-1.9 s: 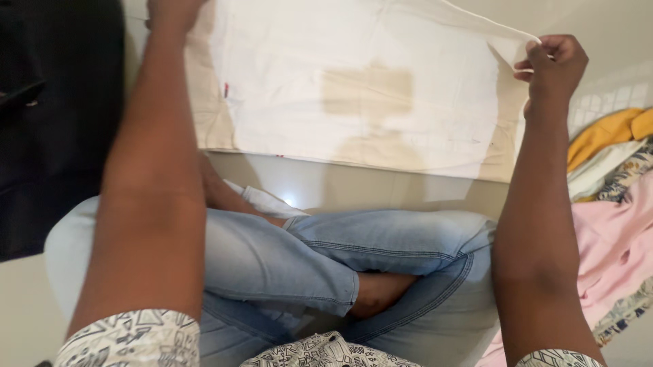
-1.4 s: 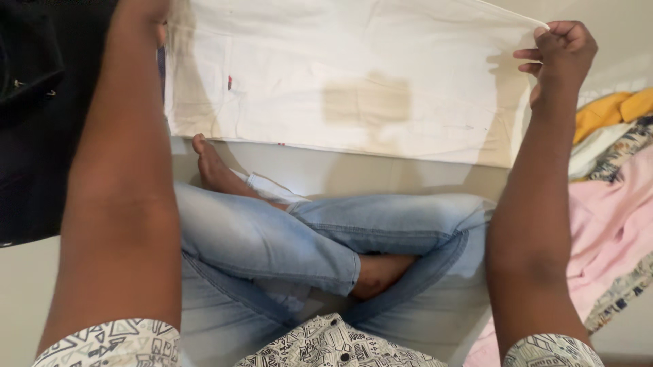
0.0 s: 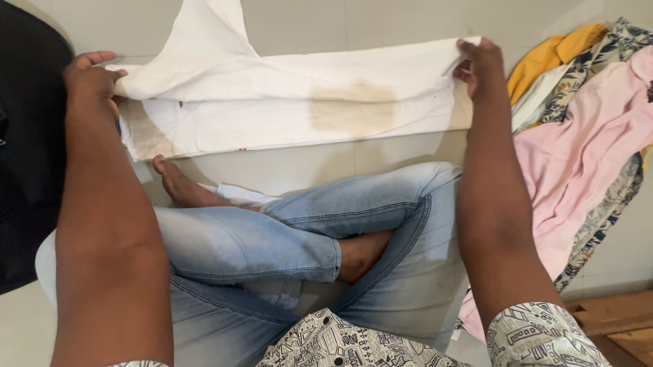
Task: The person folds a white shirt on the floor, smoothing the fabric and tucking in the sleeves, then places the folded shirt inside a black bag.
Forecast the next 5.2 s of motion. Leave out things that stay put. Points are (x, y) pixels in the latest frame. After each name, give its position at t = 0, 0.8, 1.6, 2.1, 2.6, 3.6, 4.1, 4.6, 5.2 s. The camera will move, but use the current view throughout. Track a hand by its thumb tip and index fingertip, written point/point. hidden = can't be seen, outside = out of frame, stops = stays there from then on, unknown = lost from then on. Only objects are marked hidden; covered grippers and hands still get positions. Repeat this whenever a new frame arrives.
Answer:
left hand: (118, 71)/(110, 54) (137, 61)/(116, 62) (162, 111)/(150, 98) (155, 111)/(151, 110) (130, 93)/(131, 90) (83, 70)/(83, 65) outside outside (117, 96)/(122, 99)
right hand: (461, 42)/(461, 41) (448, 74)/(476, 34) (438, 86)/(455, 59) (433, 95)/(451, 62) (387, 87)/(393, 81) (302, 126)/(309, 117) (296, 120)/(294, 97) (304, 90)/(309, 76) (292, 180)/(273, 172)

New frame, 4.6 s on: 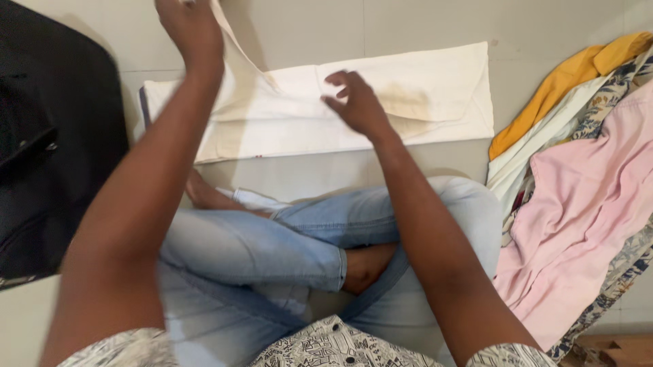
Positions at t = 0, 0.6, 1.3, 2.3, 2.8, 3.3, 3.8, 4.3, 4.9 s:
white shirt: (311, 107) (311, 112) (301, 99) (298, 101) (310, 103) (300, 95) (290, 86) (291, 79) (289, 85)
left hand: outside (150, 102)/(154, 105) (141, 78)/(135, 77) (127, 87)/(108, 70) (131, 79)/(110, 61) (124, 69)/(105, 53) (118, 64)/(86, 51) (262, 108)/(237, 58) (222, 93)/(181, 50)
right hand: (323, 97)/(329, 83) (310, 186)/(291, 177) (481, 53)/(486, 66) (464, 47)/(472, 52) (476, 46)/(479, 46) (461, 42)/(476, 19) (465, 43)/(480, 31) (342, 72)/(360, 30) (387, 47)/(412, 15)

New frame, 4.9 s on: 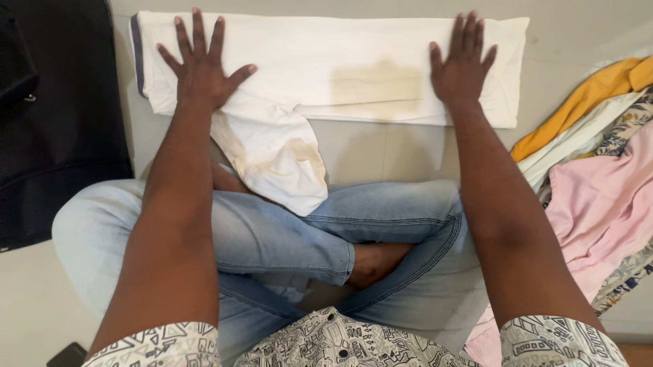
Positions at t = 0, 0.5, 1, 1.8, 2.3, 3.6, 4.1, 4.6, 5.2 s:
white shirt: (326, 71) (333, 88) (348, 94) (331, 57) (327, 56) (328, 60) (330, 55) (322, 51) (332, 58)
left hand: (258, 71)/(219, 19) (248, 51)/(215, 9) (213, 54)/(191, 48) unknown
right hand: (431, 45)/(460, 16) (374, 122)/(372, 116) (311, 198)/(312, 174) outside/(355, 3) outside (490, 42)/(514, 24) (527, 9)/outside outside (513, 36)/(520, 30)

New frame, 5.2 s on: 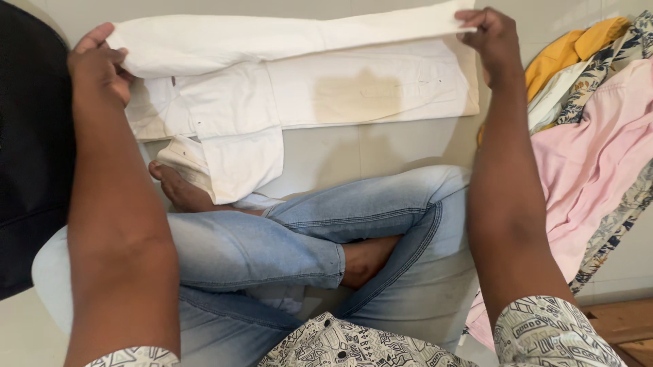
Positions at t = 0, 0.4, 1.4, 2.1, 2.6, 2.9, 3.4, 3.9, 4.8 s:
white shirt: (296, 73) (308, 87) (299, 80) (299, 79) (282, 71) (292, 75) (297, 75) (309, 77) (285, 71)
left hand: (120, 53)/(109, 28) (125, 58)/(118, 46) (156, 74)/(131, 61) (151, 82)/(140, 87) (179, 44)/(142, 12) (188, 42)/(141, 7) (60, 23)/(67, 25) (92, 53)/(91, 51) (103, 44)/(85, 20)
right hand: (462, 36)/(467, 29) (449, 78)/(450, 62) (442, 64)/(454, 47) (447, 62)/(454, 51) (320, 63)/(322, 25) (322, 72)/(324, 33) (320, 74)/(323, 34) (324, 73)/(327, 35) (367, 44)/(376, 17)

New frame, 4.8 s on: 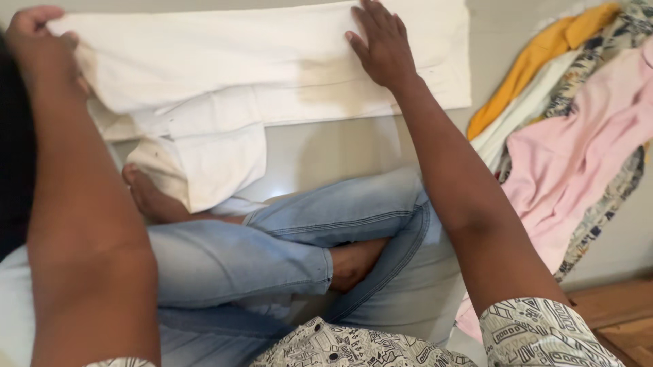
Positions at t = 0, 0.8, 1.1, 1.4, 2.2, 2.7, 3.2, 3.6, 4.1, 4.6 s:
white shirt: (270, 67) (302, 74) (295, 73) (293, 70) (285, 63) (276, 65) (290, 83) (284, 87) (294, 79) (295, 81)
left hand: (74, 43)/(52, 18) (100, 36)/(64, 28) (92, 33)/(79, 25) (135, 33)/(118, 9) (187, 36)/(138, 1) (180, 38)/(129, 5) (153, 63)/(148, 43) (164, 80)/(162, 60) (172, 63)/(161, 55) (227, 121)/(212, 94)
right hand: (353, 38)/(361, 11) (400, 38)/(420, 7) (404, 34)/(427, 5) (377, 21)/outside (318, 10)/outside (370, 20)/outside (257, 194)/(238, 176) (285, 121)/(281, 113) (343, 117)/(353, 114) (304, 92)/(325, 48)

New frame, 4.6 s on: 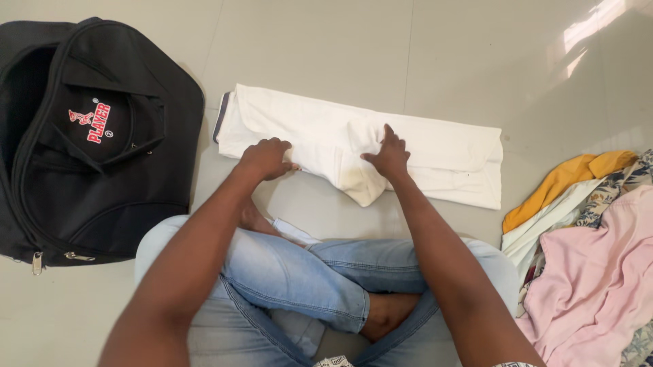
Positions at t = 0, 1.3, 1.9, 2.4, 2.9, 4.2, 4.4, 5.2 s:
left hand: (293, 168)/(288, 146) (272, 141)/(280, 134) (254, 140)/(258, 136) (261, 108)/(256, 105) (252, 94)/(251, 94) (344, 134)/(329, 111) (293, 122)/(265, 118) (267, 119)/(266, 125)
right hand: (362, 158)/(388, 127) (467, 186)/(445, 171) (368, 223)/(348, 216) (505, 134)/(518, 117) (497, 149)/(500, 133) (409, 166)/(423, 137) (420, 161)/(432, 140) (470, 131)/(481, 130)

